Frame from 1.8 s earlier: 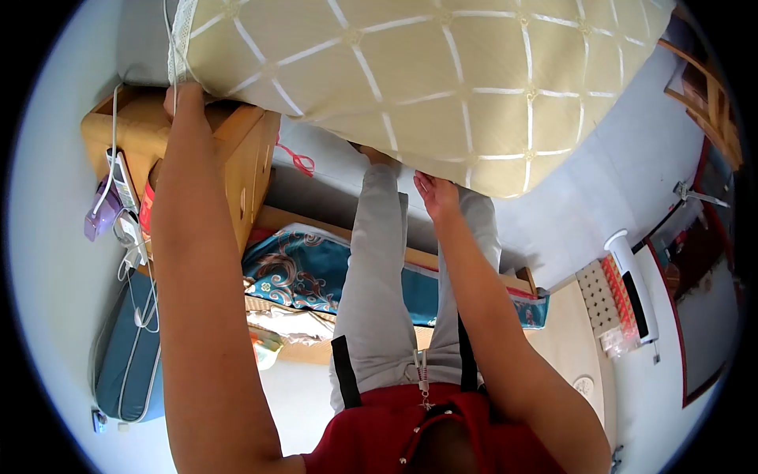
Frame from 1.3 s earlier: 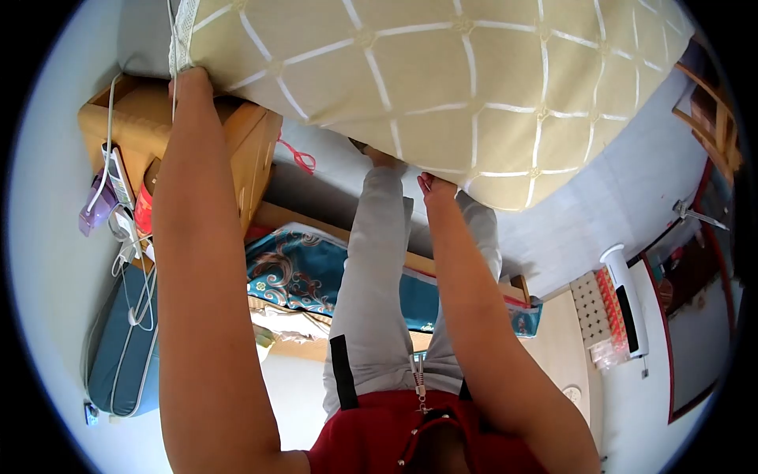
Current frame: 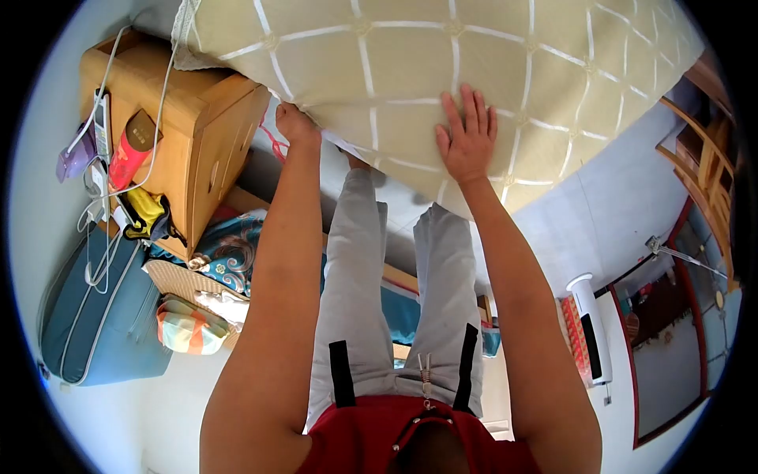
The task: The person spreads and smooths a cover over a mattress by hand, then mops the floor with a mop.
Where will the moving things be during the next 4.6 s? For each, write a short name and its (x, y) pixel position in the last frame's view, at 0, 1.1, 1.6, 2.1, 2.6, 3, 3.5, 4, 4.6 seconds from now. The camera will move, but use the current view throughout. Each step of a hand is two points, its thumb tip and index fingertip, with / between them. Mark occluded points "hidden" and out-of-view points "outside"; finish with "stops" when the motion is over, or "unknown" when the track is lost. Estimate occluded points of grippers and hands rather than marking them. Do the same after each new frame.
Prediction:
beige diamond-pattern mattress cover: (438, 71) (472, 49) (460, 33) (443, 51) (487, 26) outside (562, 8) (538, 41) outside
left hand: (286, 93)/(295, 90) outside/(212, 2) (191, 28)/(184, 30) (173, 36)/(169, 44) (218, 6)/(189, 4) (400, 140)/(353, 113) (413, 226)/(404, 202) (368, 148)/(351, 134) (271, 87)/(283, 76)
right hand: (439, 126)/(445, 96) (497, 180)/(525, 171) (507, 169)/(537, 168) (503, 169)/(534, 169) (554, 174)/(559, 180) (515, 210)/(536, 198) (515, 252)/(516, 240) (530, 231)/(541, 206) (356, 100)/(333, 69)

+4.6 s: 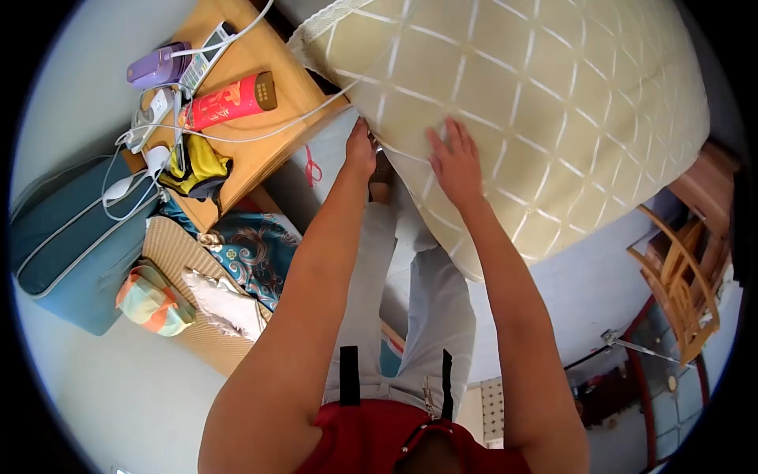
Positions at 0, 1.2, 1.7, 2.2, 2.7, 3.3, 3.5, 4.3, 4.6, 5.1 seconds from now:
beige diamond-pattern mattress cover: (533, 107) (491, 51) (502, 65) (512, 46) (501, 84) (489, 120) (498, 146) (594, 164) stops
left hand: (361, 118)/(370, 113) (339, 96)/(345, 89) (352, 95)/(361, 87) (367, 117)/(374, 110) unknown
right hand: (433, 159)/(429, 131) (293, 46)/(295, 41) (290, 47)/(289, 39) (304, 27)/(303, 22) unknown

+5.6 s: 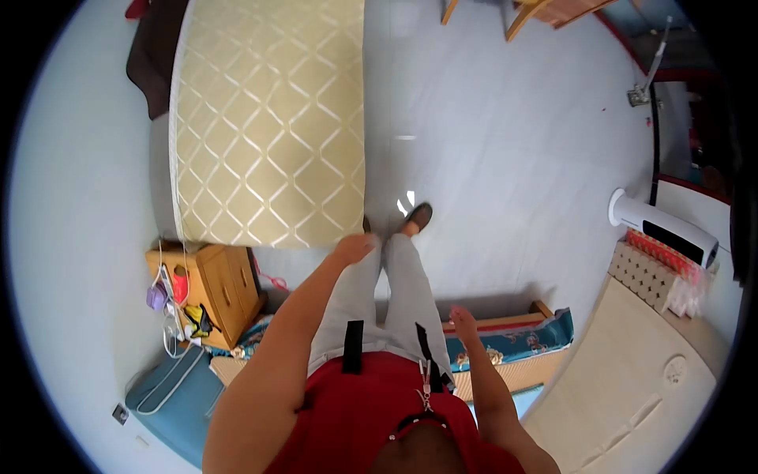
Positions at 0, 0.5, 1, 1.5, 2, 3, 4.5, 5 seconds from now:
flat mop with white and steel handle: (653, 66) (653, 66) (653, 66) (653, 66) (653, 66) (653, 66) (662, 27) hidden
left hand: (373, 246)/(372, 236) (270, 262)/(268, 251) (356, 259)/(347, 249) (431, 190)/(419, 181) (509, 52)/(500, 46) (591, 36)/(579, 34) (659, 69)/(652, 68) (661, 156)/(654, 158)
right hand: (451, 314)/(450, 309) (466, 330)/(467, 324) (545, 279)/(543, 272) (589, 228)/(586, 222) (610, 219)/(606, 218) (665, 98)/(662, 101) unknown

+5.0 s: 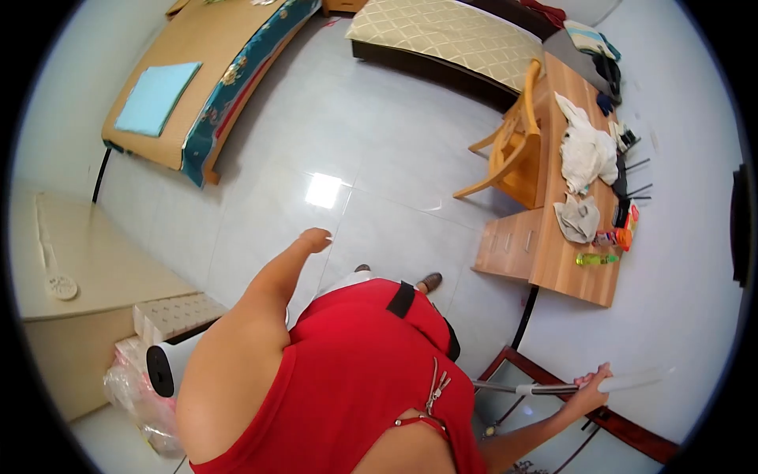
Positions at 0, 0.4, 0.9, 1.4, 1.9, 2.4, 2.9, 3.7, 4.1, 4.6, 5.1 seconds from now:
flat mop with white and steel handle: (539, 389) (521, 280) (434, 121) (351, 103) (298, 144) (259, 178) (231, 186) (202, 160) (170, 156) (154, 162) (146, 154)
left hand: (330, 244)/(329, 237) (284, 271)/(282, 268) (289, 252)/(287, 249) (319, 86)/(298, 64) (261, 148)/(263, 137) (227, 171)/(227, 167) (197, 173)/(199, 173) (157, 144)/(158, 141) (134, 150)/(133, 148) (126, 164)/(124, 158) (112, 151)/(113, 148)
right hand: (606, 364)/(598, 367) (617, 251)/(600, 250) (456, 4)/(455, 19) outside (228, 21)/(236, 52) (200, 138)/(200, 130) (177, 153)/(186, 148) (125, 124)/(139, 118) (104, 143)/(110, 137) (97, 166)/(98, 159) (79, 141)/(83, 136)

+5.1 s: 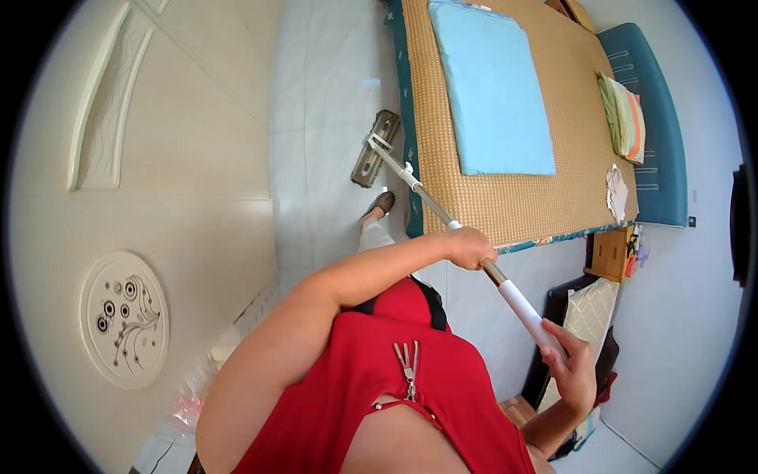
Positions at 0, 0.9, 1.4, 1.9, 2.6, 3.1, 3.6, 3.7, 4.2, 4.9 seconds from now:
flat mop with white and steel handle: (450, 222) (479, 115) (445, 61) outside (393, 19) outside outside outside outside outside
left hand: (477, 266)/(483, 266) (490, 172)/(494, 172) (456, 114)/(465, 114) (402, 26)/(397, 23) (417, 61)/(424, 61) (403, 5)/(409, 3) outside outside outside outside
right hand: (541, 350)/(548, 326) (575, 214)/(569, 203) (524, 121)/(523, 113) (403, 7)/(407, 1) (464, 26)/(466, 27) outside outside outside outside outside

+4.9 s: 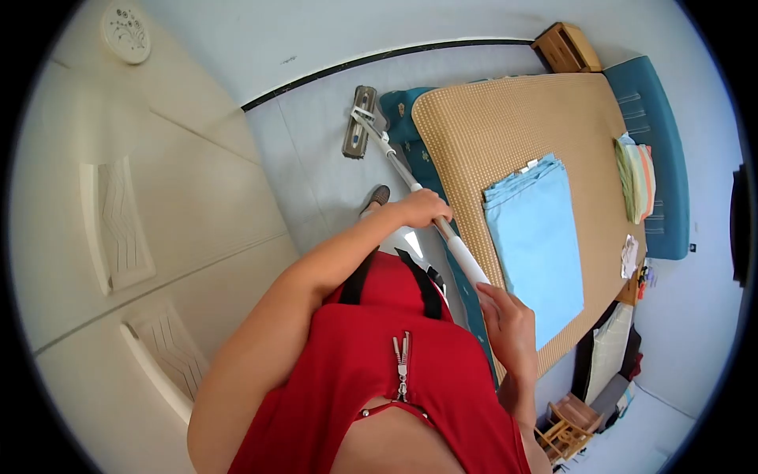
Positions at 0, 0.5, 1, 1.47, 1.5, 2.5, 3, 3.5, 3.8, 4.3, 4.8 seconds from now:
flat mop with white and steel handle: (417, 190) (476, 102) (492, 38) outside outside outside (515, 10) (533, 23) (553, 28) (549, 42) (548, 37)
left hand: (434, 222)/(448, 219) (462, 127)/(471, 117) (485, 85)/(495, 84) (450, 47)/(458, 47) (448, 46)/(457, 45) (475, 35)/(475, 36) (504, 39)/(508, 38) (519, 47)/(524, 48) (536, 50)/(543, 51) (537, 55)/(544, 60) (537, 51)/(541, 53)
right hand: (486, 303)/(486, 288) (572, 109)/(577, 95) (651, 35)/(627, 32) outside outside outside outside outside (555, 1)/(556, 1) (550, 25)/(546, 33) (546, 15)/(547, 29)

